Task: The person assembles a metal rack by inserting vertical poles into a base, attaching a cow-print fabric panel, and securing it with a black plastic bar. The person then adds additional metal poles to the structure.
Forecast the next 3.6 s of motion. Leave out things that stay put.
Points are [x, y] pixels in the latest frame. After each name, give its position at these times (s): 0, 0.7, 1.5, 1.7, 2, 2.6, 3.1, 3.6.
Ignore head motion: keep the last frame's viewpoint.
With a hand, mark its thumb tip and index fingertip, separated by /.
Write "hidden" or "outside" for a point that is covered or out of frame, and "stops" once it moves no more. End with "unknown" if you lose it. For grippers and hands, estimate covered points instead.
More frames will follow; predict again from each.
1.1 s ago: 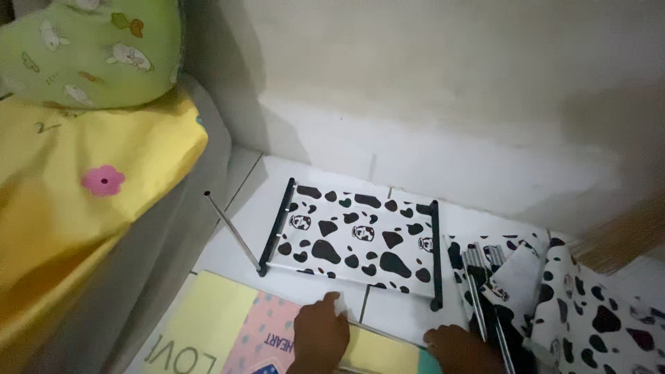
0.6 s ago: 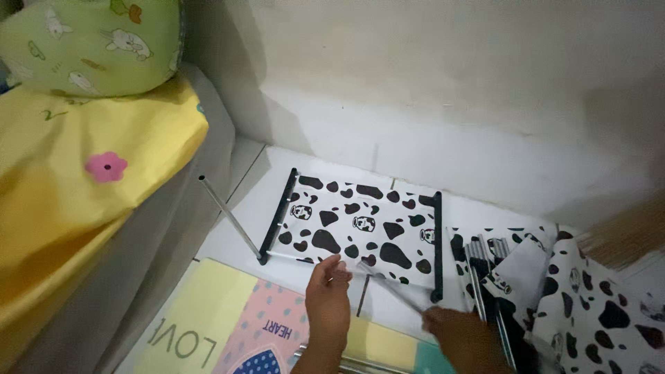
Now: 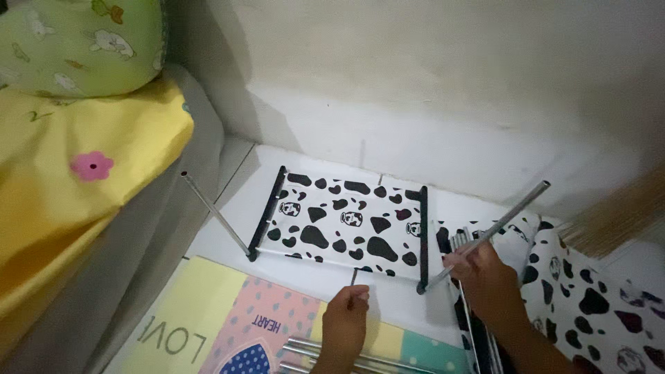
cow-print rack base with black bars: [342, 224] [342, 224] [342, 224] [341, 223] [354, 209] [344, 217] [346, 225] [346, 225]
silver metal pole: [486, 236] [480, 244] [466, 253] [467, 250] [466, 246] [443, 279] [432, 289] [432, 289]
left hand: [363, 296]/[365, 295] [403, 272]/[406, 267] [495, 253]/[484, 243] [498, 250]/[481, 243] [497, 243]/[483, 236] [448, 286]/[446, 275] [403, 308]/[407, 288] [360, 333]/[360, 313]
right hand: [450, 259]/[461, 262] [445, 261]/[449, 263] [440, 289]/[440, 267] [439, 292]/[440, 270] [438, 292]/[439, 264] [435, 317]/[436, 305] [429, 345]/[429, 335] [427, 346]/[428, 341]

